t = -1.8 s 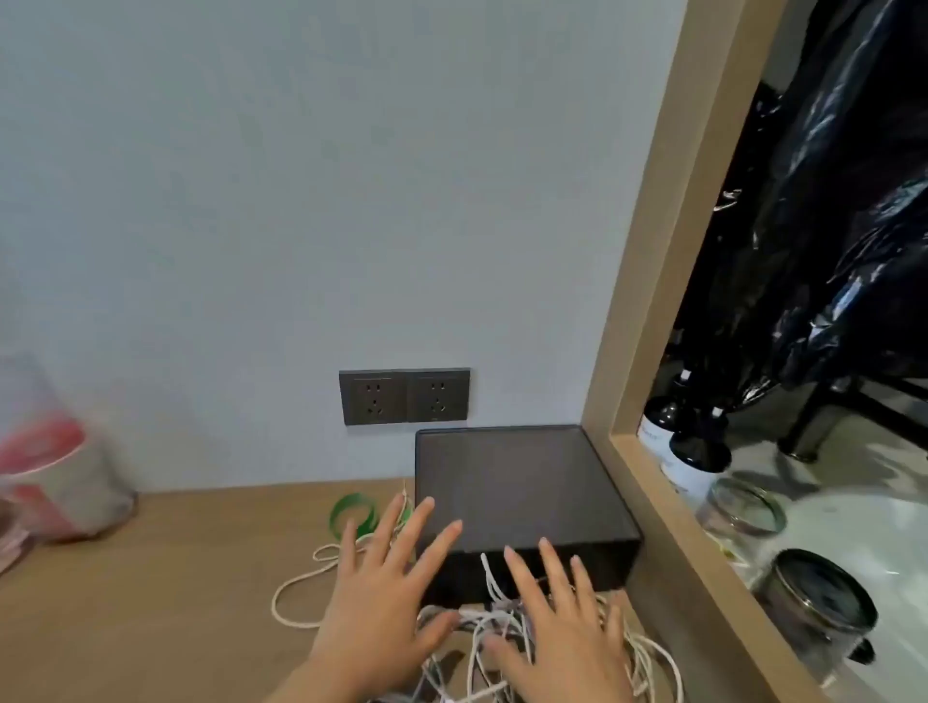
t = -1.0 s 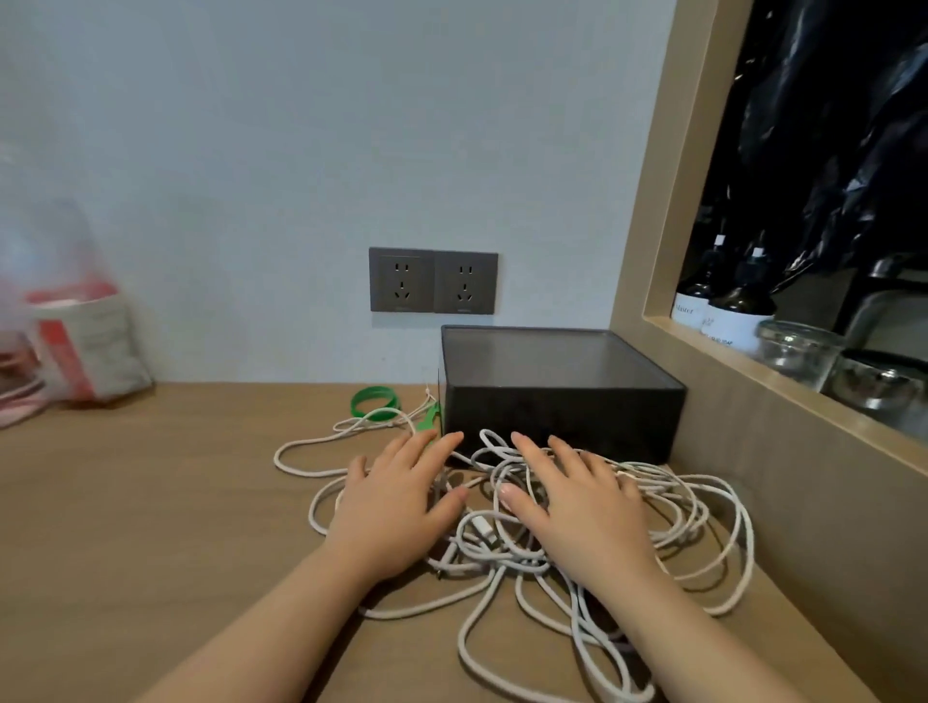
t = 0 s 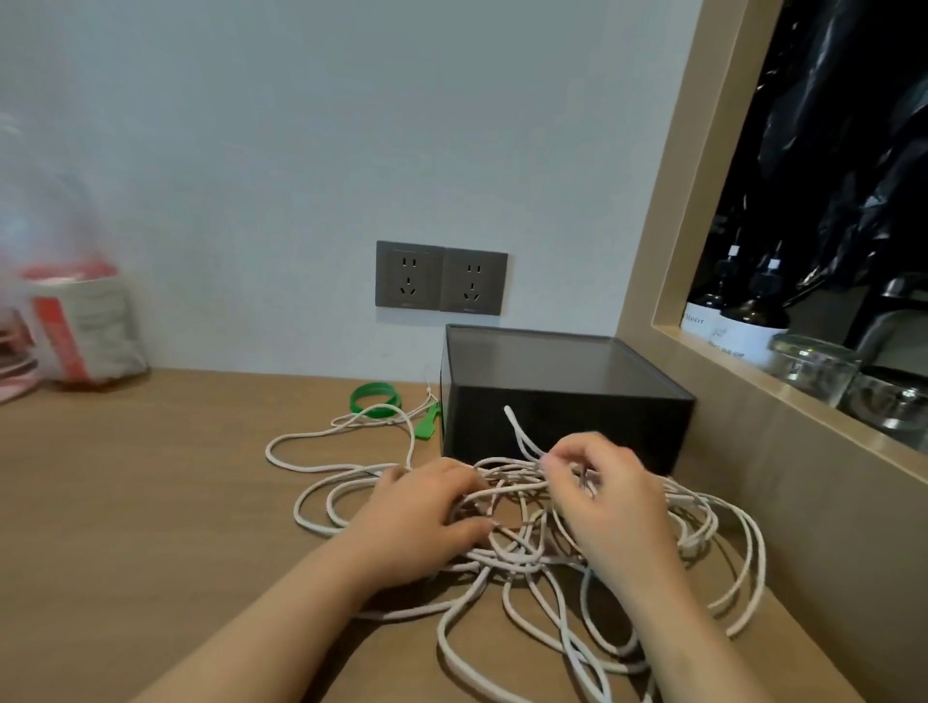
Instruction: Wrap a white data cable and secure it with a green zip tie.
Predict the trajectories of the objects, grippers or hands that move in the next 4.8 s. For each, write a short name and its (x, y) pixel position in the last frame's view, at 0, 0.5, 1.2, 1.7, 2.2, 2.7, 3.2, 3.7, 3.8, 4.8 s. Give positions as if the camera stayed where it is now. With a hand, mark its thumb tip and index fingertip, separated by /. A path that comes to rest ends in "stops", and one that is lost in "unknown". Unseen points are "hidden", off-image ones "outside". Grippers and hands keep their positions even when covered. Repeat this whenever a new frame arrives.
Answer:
thin white data cable: (690, 519) (690, 519) (690, 519) (690, 519) (690, 519) (690, 519) (715, 512) (662, 509) (655, 499) (757, 462)
thick white data cable: (515, 558) (498, 548) (479, 537) (456, 549) (438, 527) (464, 535) (496, 559) stops
left hand: (500, 515)/(501, 488) (439, 443)/(466, 439) (436, 448)/(456, 422) (436, 500)/(448, 485) (363, 366)/(368, 360) (432, 445)/(450, 443) (521, 502)/(527, 437) (528, 459)/(539, 435) (589, 469)/(601, 420) (550, 316)/(574, 346)
right hand: (540, 453)/(537, 455) (555, 428)/(558, 387) (567, 400)/(579, 381) (447, 487)/(433, 476) (491, 421)/(474, 412) (530, 399)/(512, 392) (617, 474)/(610, 463) (662, 478)/(636, 456) (665, 493)/(638, 471) (646, 283)/(656, 271)

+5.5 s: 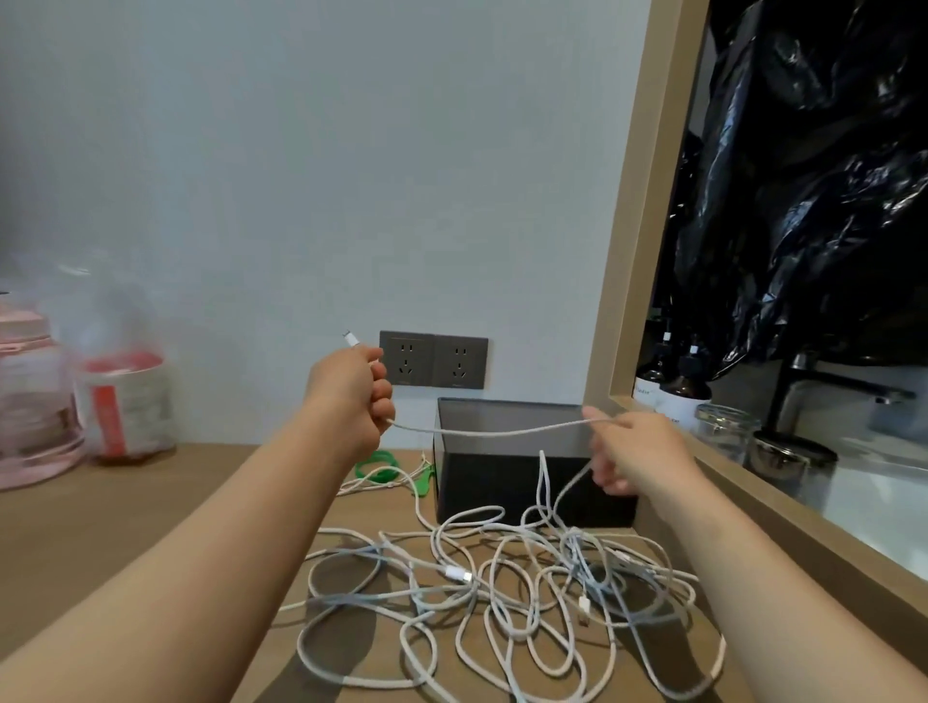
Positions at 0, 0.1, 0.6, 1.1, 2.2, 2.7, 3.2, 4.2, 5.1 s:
thin white data cable: (558, 426) (561, 400) (514, 444) (501, 440) (454, 492) (455, 482) (448, 483) (399, 508) (414, 527)
left hand: (376, 362)/(381, 359) (379, 377)/(394, 373) (411, 400)/(422, 411) (417, 456)/(426, 482) (416, 463)/(423, 478) (453, 510)/(440, 520) (438, 482)/(438, 502) (398, 461)/(392, 476) (381, 446)/(382, 454)
right hand: (584, 408)/(584, 442) (583, 378)/(577, 380) (521, 378)/(502, 366) (556, 455)/(541, 431) (467, 487)/(458, 497) (461, 475)/(457, 476) (456, 480)/(462, 493) (411, 523)/(392, 502) (459, 510)/(467, 526)

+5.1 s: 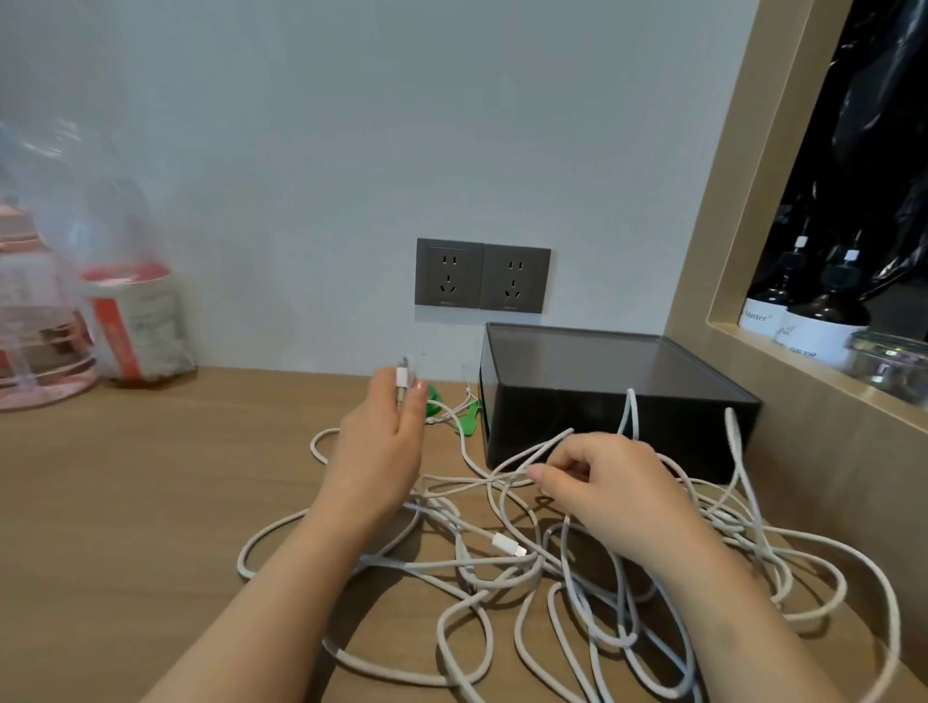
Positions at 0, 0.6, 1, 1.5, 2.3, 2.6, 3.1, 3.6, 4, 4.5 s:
thin white data cable: (464, 483) (503, 429) (459, 386) (434, 363) (385, 433) (373, 427) (444, 416) (441, 416) (414, 400) (422, 395)
left hand: (418, 374)/(420, 384) (498, 434)/(505, 457) (416, 391)/(433, 411) (431, 356)/(449, 403) (383, 371)/(404, 384) (366, 367)/(388, 379) (487, 413)/(487, 425) (460, 410)/(467, 437) (443, 393)/(449, 425) (445, 372)/(461, 428)
right hand: (519, 459)/(529, 478) (525, 425)/(536, 438) (582, 404)/(602, 424) (515, 433)/(484, 392) (436, 513)/(397, 490) (466, 484)/(480, 499) (539, 424)/(541, 425) (545, 415)/(570, 436) (550, 403)/(530, 373) (505, 436)/(482, 414)

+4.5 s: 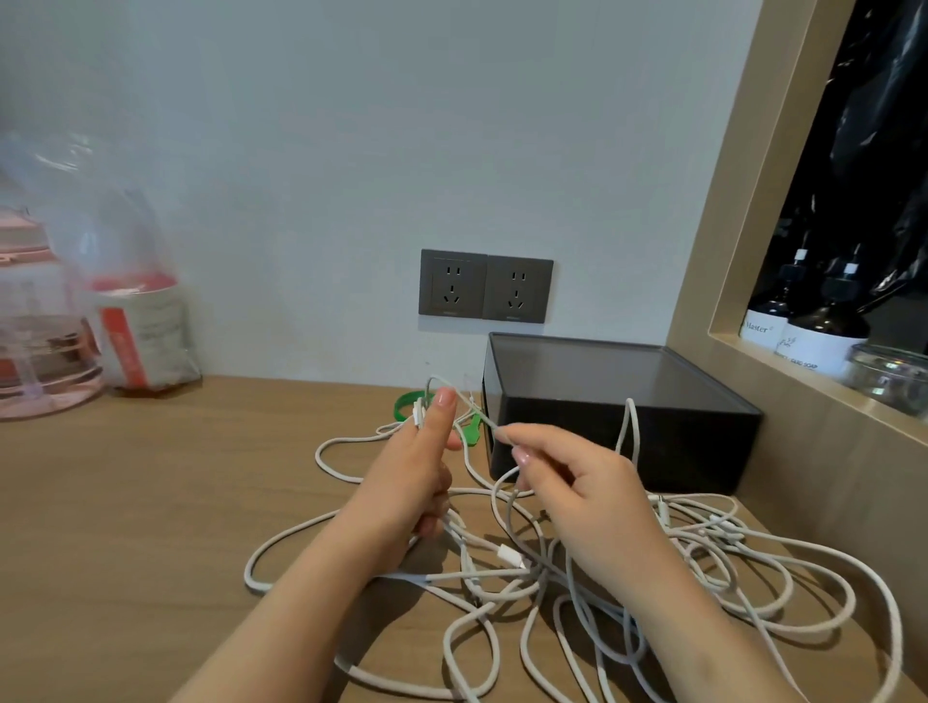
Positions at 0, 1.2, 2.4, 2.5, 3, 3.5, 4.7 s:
thin white data cable: (429, 406) (385, 440) (386, 402) (412, 409) (477, 468) (438, 427) (395, 458)
left hand: (452, 384)/(467, 439) (375, 376)/(394, 400) (432, 386)/(436, 410) (463, 405)/(460, 429) (508, 466)/(508, 487) (462, 415)/(463, 453) (384, 382)/(405, 411)
right hand: (511, 447)/(489, 426) (472, 504)/(483, 532) (527, 449)/(528, 463) (521, 452)/(522, 468) (519, 457)/(547, 474) (566, 422)/(555, 410) (455, 497)/(441, 505)

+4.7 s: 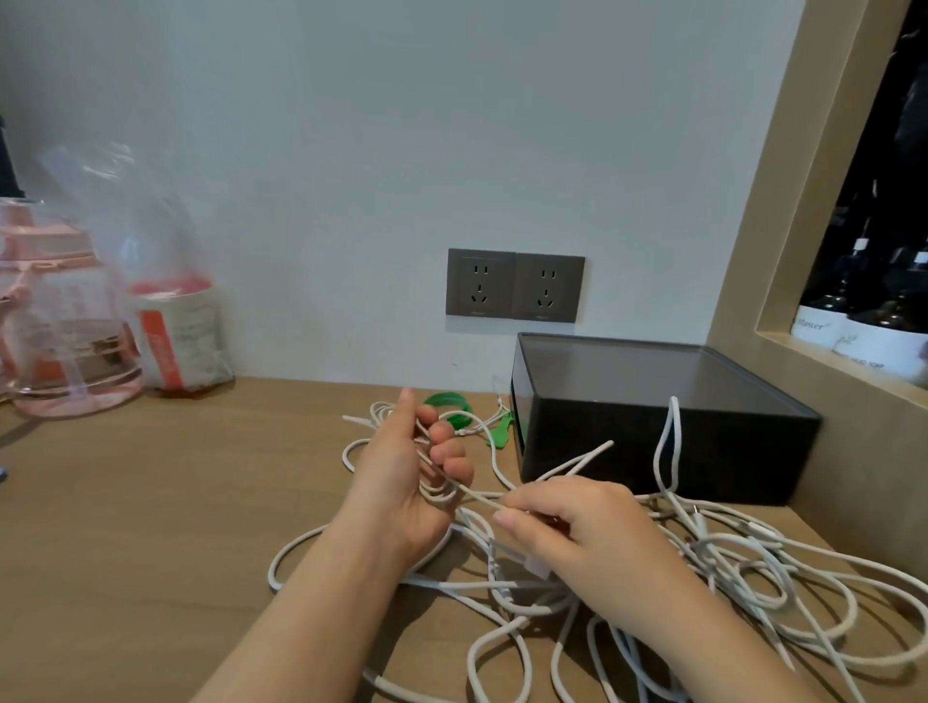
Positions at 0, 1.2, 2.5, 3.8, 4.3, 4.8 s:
thin white data cable: (423, 461) (524, 482) (544, 483) (413, 408) (410, 404) (446, 387)
short white tie cord: (481, 422) (481, 422) (481, 422) (481, 422) (431, 412) (519, 365)
left hand: (412, 382)/(433, 413) (551, 499)/(555, 484) (565, 505)/(555, 465) (406, 404)/(418, 404) (398, 400)/(408, 395) (440, 381)/(424, 376)
right hand: (487, 503)/(472, 511) (548, 466)/(537, 464) (557, 459)/(562, 455) (485, 409)/(474, 411) (482, 404)/(476, 399) (545, 373)/(538, 383)

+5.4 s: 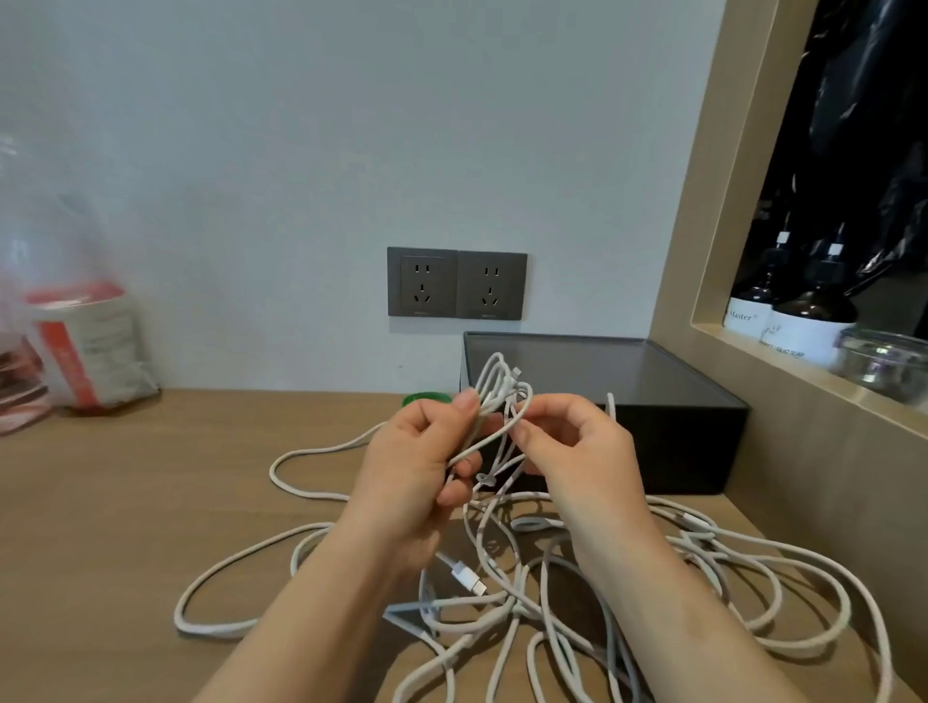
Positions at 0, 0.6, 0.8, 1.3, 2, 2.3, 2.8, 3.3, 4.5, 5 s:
thin white data cable: (490, 410) (489, 465) (476, 460) (460, 468) (440, 412) (454, 424) (485, 410) (471, 422) (502, 473) (509, 446)
short white tie cord: (509, 420) (498, 419) (472, 418) (449, 422) (416, 412) (401, 423) (432, 394) (426, 400) (526, 406) (524, 369)
left hand: (474, 396)/(463, 429) (484, 450)/(504, 457) (469, 448)/(464, 456) (456, 435)/(449, 445) (430, 414)/(433, 415) (439, 418)/(442, 421) (498, 409)/(485, 416) (451, 400)/(443, 420) (504, 437)/(502, 446) (471, 410)/(463, 425)
right hand: (510, 415)/(510, 403) (480, 446)/(482, 422) (499, 433)/(497, 415) (465, 442)/(465, 433) (477, 435)/(462, 428) (443, 439)/(440, 478) (480, 424)/(469, 448) (501, 419)/(493, 417) (517, 383)/(510, 398) (573, 354)/(562, 334)

